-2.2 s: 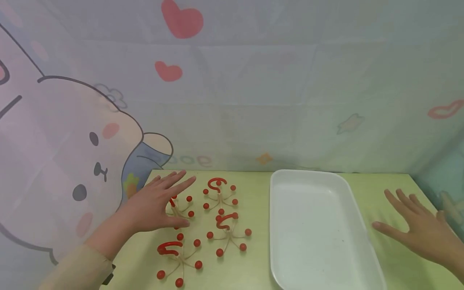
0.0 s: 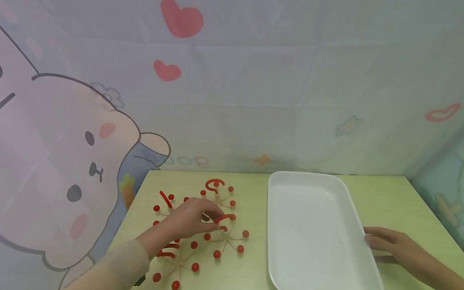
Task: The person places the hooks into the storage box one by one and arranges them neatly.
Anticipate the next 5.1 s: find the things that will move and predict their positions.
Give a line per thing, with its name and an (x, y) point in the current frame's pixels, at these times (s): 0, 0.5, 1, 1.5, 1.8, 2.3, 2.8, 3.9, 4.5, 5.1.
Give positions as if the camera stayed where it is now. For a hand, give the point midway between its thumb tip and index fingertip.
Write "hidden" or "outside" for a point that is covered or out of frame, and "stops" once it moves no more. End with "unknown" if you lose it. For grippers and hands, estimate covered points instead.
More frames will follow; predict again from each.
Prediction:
beige multi-prong hanger with red hook and red ball tips: (226, 234) (226, 234) (227, 234) (226, 231) (232, 222) (249, 208) (272, 200) (295, 195) (293, 197) (291, 196)
left hand: (222, 219) (222, 217) (223, 217) (227, 211) (232, 201) (251, 187) (274, 179) (295, 175) (292, 177) (290, 175)

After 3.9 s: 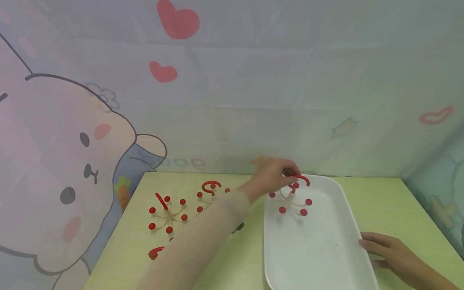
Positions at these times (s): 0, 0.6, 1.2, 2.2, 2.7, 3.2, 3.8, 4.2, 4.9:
left hand: (292, 177) (289, 179) (286, 178) (270, 175) (245, 174) (225, 178) (212, 182) (208, 183) (209, 183)

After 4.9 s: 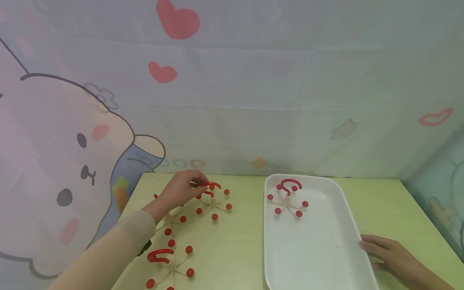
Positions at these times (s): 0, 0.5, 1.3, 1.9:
beige multi-prong hanger with red hook and red ball tips: (213, 201) (212, 203) (221, 199) (246, 201)
left hand: (208, 185) (210, 185) (219, 178) (243, 178)

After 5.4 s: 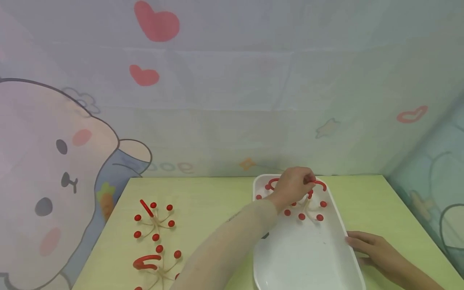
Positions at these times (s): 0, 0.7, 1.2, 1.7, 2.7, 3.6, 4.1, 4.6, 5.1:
left hand: (308, 182) (308, 182) (306, 181) (297, 181) (255, 194) (201, 212) (178, 231) (160, 243) (151, 248)

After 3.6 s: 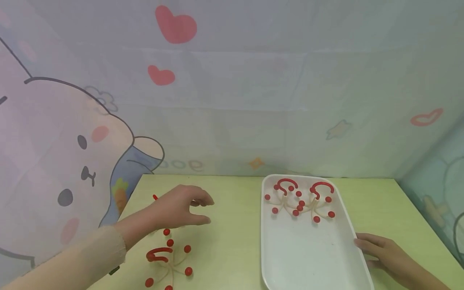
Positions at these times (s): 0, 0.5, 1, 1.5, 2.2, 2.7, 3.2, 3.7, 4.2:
beige multi-prong hanger with red hook and red ball tips: (169, 263) (169, 263) (169, 263) (169, 263) (173, 258) (177, 254) (200, 239) (225, 229) (248, 226)
left hand: (211, 209) (189, 225) (172, 237) (163, 241) (163, 244) (169, 237) (190, 220) (216, 209) (243, 204)

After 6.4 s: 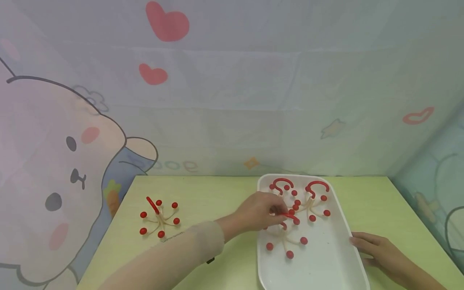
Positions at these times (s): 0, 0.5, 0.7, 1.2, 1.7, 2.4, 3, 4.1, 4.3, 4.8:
left hand: (281, 214) (278, 214) (277, 215) (270, 211) (257, 208) (216, 201) (180, 197) (160, 199) stops

